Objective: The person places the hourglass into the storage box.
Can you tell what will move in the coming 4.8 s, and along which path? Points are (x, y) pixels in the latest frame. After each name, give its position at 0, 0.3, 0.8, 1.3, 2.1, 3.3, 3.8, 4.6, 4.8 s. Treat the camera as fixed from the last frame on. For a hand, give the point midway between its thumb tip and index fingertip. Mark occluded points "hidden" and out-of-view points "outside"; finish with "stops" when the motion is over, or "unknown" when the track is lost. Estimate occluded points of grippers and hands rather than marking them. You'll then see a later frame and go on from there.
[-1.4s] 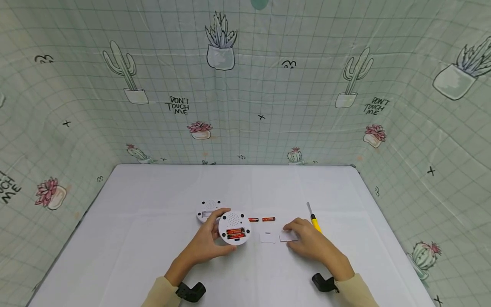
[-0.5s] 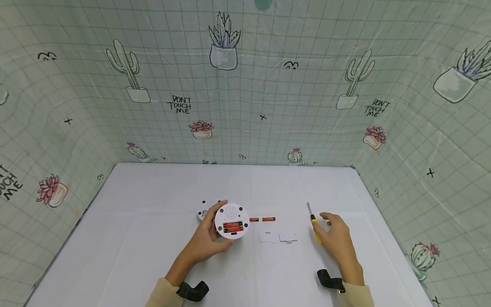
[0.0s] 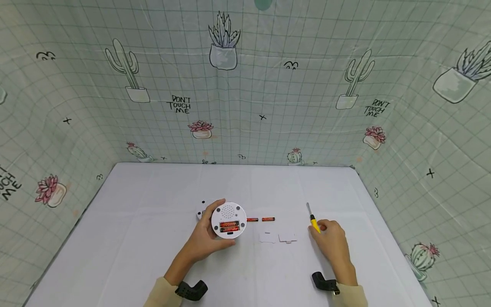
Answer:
round white device with red batteries: (229, 220) (231, 223) (232, 226) stops
yellow-handled screwdriver: (314, 220) (314, 221) (304, 219) (291, 221) (274, 229) (268, 233) (268, 229) stops
left hand: (233, 219) (235, 222) (237, 224) stops
right hand: (315, 225) (317, 225) (307, 219) (293, 223) (276, 231) (271, 236) (271, 232) stops

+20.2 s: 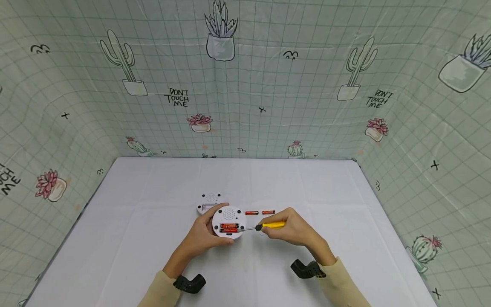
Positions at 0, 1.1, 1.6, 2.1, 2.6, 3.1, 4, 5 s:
yellow-handled screwdriver: (262, 226) (263, 226) (262, 226) (261, 226) (261, 227) (259, 229) (262, 225) (291, 213)
right hand: (263, 228) (263, 227) (263, 228) (264, 229) (262, 229) (261, 230) (265, 227) (293, 215)

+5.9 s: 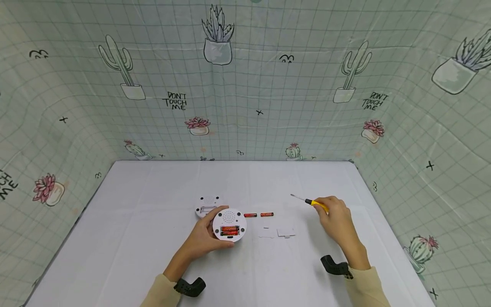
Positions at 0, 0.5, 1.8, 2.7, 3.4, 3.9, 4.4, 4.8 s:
yellow-handled screwdriver: (312, 203) (319, 206) (318, 211) stops
right hand: (315, 204) (323, 209) (323, 214) (323, 210) (286, 202) (265, 210) (249, 216) (246, 224)

